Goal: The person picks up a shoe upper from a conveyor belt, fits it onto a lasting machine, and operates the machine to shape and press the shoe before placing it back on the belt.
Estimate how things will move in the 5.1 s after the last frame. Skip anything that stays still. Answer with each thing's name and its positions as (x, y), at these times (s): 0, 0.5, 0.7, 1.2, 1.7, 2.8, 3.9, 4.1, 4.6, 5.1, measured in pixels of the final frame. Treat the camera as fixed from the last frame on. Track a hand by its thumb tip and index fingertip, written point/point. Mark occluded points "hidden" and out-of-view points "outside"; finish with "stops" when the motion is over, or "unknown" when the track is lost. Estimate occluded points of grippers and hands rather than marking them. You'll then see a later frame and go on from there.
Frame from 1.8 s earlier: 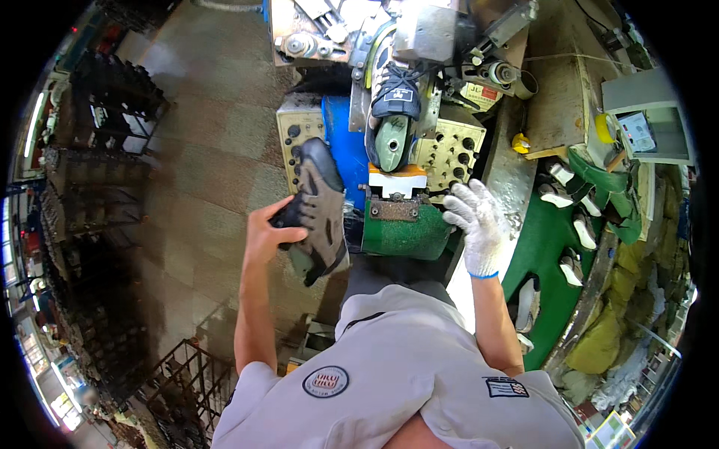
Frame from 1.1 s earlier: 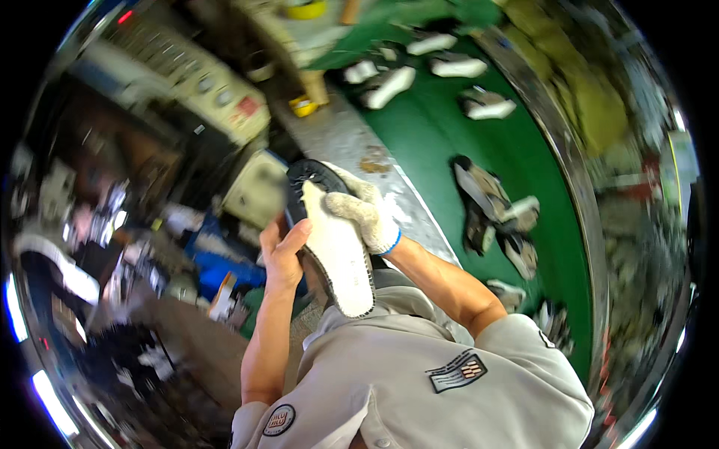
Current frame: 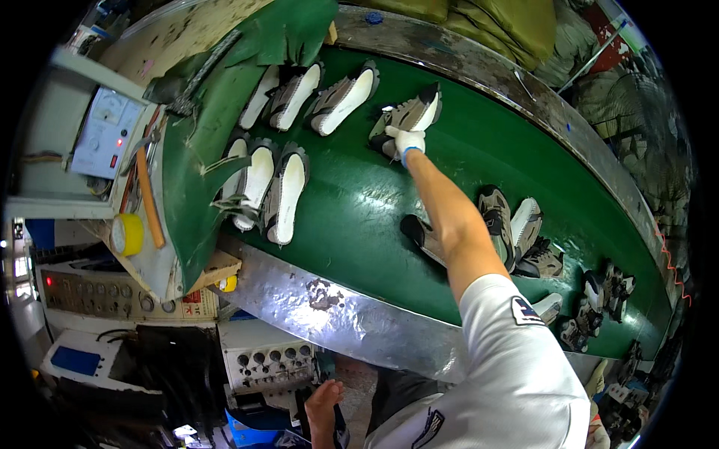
grey and black shoe on a last: (230, 429) (230, 429) (230, 429) (230, 429) hidden hidden outside outside outside outside
grey and black shoe on a last: (407, 118) (302, 350) (258, 423) outside outside (230, 448) outside stops
left hand: (333, 387)/(331, 381) (247, 408)/(251, 391) (222, 434)/(223, 418) outside outside/(232, 445) outside/(232, 443) (311, 440)/(311, 440) outside outside (333, 405)/(342, 387)
right hand: (389, 128)/(414, 132) (323, 350)/(302, 344) (270, 425)/(260, 413) outside/(225, 439) (215, 447)/(215, 441) (216, 441)/(221, 444) (261, 428)/(262, 409) outside/(257, 435) outside (349, 392)/(343, 389)

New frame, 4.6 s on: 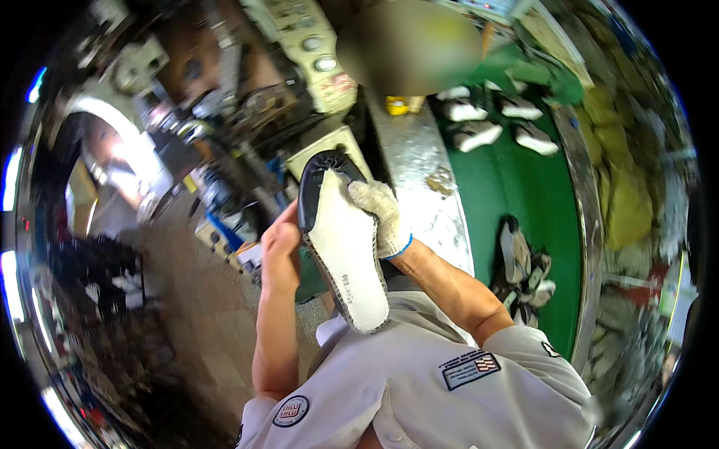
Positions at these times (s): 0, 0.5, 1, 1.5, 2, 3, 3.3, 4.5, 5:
grey and black shoe on a last: (343, 241) (481, 249) (528, 241) (529, 204) stops
grey and black shoe on a last: (249, 195) (249, 195) (249, 195) (249, 195) (249, 195) (249, 195) (249, 195) (249, 195) (261, 258)
grey and black shoe on a last: (475, 136) (475, 136) (475, 136) (482, 148) (355, 191) (213, 183) (216, 184) (197, 206) (197, 206)
left hand: (287, 220)/(306, 197) (479, 218)/(478, 218) (425, 226)/(419, 220) (378, 248)/(376, 245) (309, 160)/(318, 157) (215, 200)/(233, 194) (225, 199)/(241, 196) (290, 251)/(296, 249) (305, 255)/(297, 247)
right hand: (357, 189)/(331, 187) (509, 214)/(495, 214) (524, 221)/(529, 229) (478, 149)/(480, 149) (377, 187)/(360, 179) (243, 167)/(237, 167) (245, 167)/(239, 168) (334, 175)/(330, 172) (340, 183)/(343, 174)

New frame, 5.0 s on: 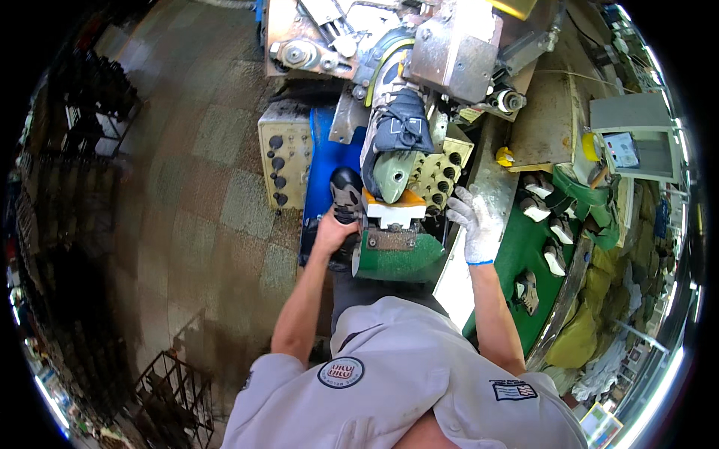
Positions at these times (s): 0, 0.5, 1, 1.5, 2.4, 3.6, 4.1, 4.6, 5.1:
grey and black shoe on a last: (345, 208) (370, 269) (502, 269) (507, 310) (503, 324) stops
grey and black shoe on a last: (554, 258) (554, 258) (554, 258) (554, 258) (550, 268) (419, 148) (400, 113) (399, 112) (403, 125)
left hand: (359, 223)/(348, 208) (334, 276)/(343, 237) (530, 233)/(521, 233) (492, 259)/(484, 250) (452, 249)/(441, 257) (360, 130)/(343, 110) (351, 110)/(372, 119) (351, 107)/(371, 126) (351, 112)/(371, 126)
right hand: (479, 200)/(473, 190) (458, 195)/(401, 177) (538, 254)/(536, 238) (522, 304)/(518, 311) (554, 261)/(545, 267) (442, 144)/(419, 131) (423, 107)/(404, 100) (417, 111)/(397, 108) (415, 107)/(396, 108)

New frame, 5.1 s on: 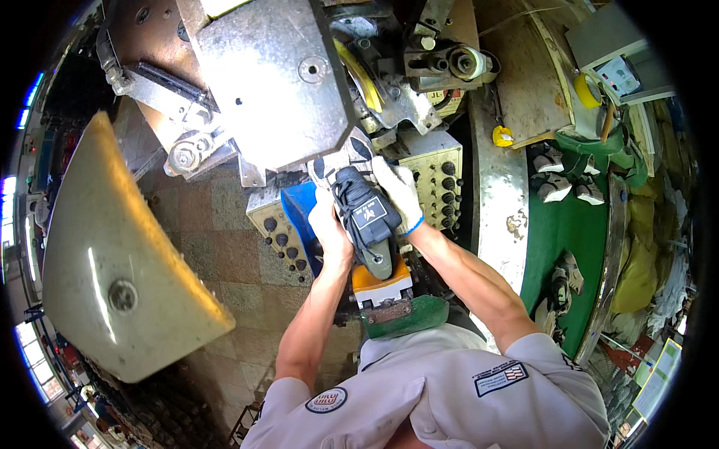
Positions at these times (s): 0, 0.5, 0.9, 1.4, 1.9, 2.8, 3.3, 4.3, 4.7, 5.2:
grey and black shoe on a last: hidden hidden (349, 245) (316, 308) (463, 282) (529, 279) (537, 267) stops
grey and black shoe on a last: (359, 202) (366, 222) (366, 222) (366, 222) (366, 222) hidden hidden hidden hidden hidden
grey and black shoe on a last: (553, 189) (553, 189) (553, 189) (553, 189) (553, 189) (553, 189) (548, 195) (401, 229) (354, 188) (349, 187)
left hand: (316, 191)/(342, 192) (325, 242)/(318, 236) (372, 267)/(342, 273) (320, 358)/(303, 338) (485, 286)/(483, 249) (542, 284)/(533, 272) (456, 276)/(449, 270) (344, 212)/(330, 198) (318, 193)/(329, 183) (313, 187)/(339, 192)
right hand: (374, 161)/(356, 168) (440, 185)/(419, 188) (500, 237)/(484, 231) (479, 255)/(452, 240) (543, 276)/(516, 251) (574, 258)/(561, 264) (539, 187)/(543, 210) (440, 206)/(407, 196) (378, 167)/(363, 156) (374, 171)/(360, 170)

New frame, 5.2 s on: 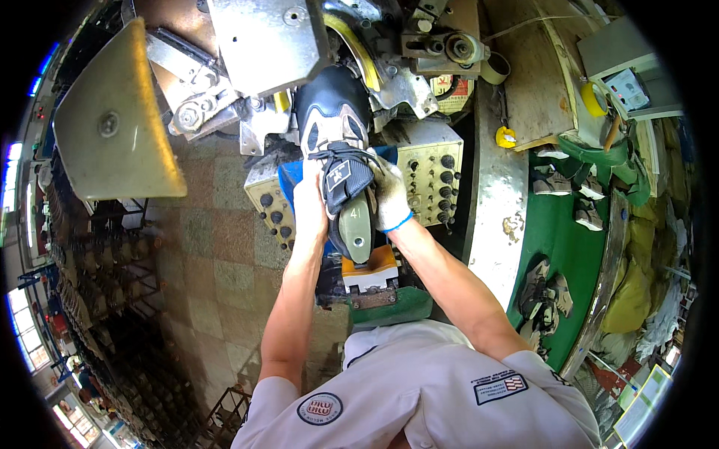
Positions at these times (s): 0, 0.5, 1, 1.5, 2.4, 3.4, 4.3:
grey and black shoe on a last: hidden hidden hidden (360, 220) (308, 280) (547, 295) (547, 295)
grey and black shoe on a last: (343, 166) (350, 175) (355, 195) (348, 176) (348, 176) hidden hidden
grey and black shoe on a last: (550, 183) (550, 183) (550, 183) (550, 183) (550, 183) (550, 183) (550, 223)
left hand: (308, 165)/(335, 173) (316, 165)/(338, 173) (315, 164)/(340, 171) (376, 247)/(357, 243) (289, 349)/(285, 305) (646, 393)/(658, 373) (642, 303)/(635, 303)
right hand: (371, 154)/(356, 153) (369, 164)/(363, 155) (381, 148)/(370, 142) (483, 228)/(471, 217) (443, 285)/(396, 250) (557, 290)/(557, 299) (555, 231)/(549, 220)

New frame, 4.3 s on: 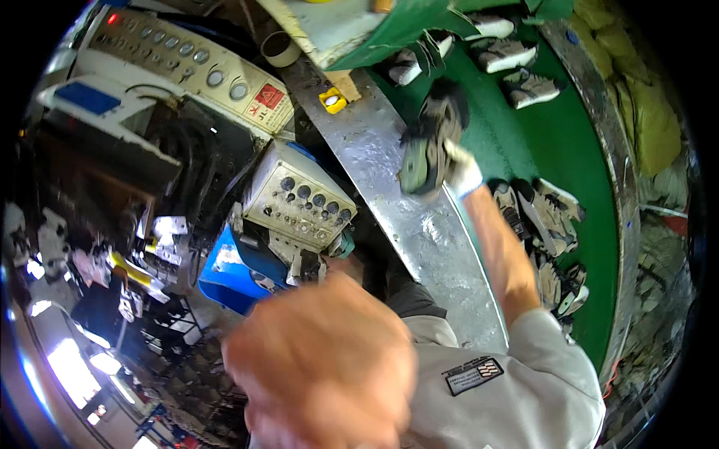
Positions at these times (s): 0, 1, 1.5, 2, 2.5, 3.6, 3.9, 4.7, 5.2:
grey and black shoe on a last: hidden hidden hidden hidden hidden (281, 315) (236, 369) (379, 303) (516, 217)
grey and black shoe on a last: (433, 140) (193, 297) (188, 291) (193, 288) (194, 296) (194, 299) (194, 299) hidden hidden
left hand: (364, 379)/(394, 354) (174, 299)/(173, 287) (184, 295)/(194, 281) (190, 289)/(203, 280) (190, 288)/(200, 280) (280, 333)/(272, 323) (232, 397)/(220, 379) (353, 268)/(366, 251) (456, 220)/(447, 210)
right hand: (449, 142)/(436, 134) (191, 278)/(190, 270) (188, 272)/(190, 263) (196, 266)/(195, 268) (185, 268)/(190, 271) (255, 289)/(260, 265) (208, 355)/(215, 323) (383, 319)/(367, 258) (527, 155)/(548, 164)

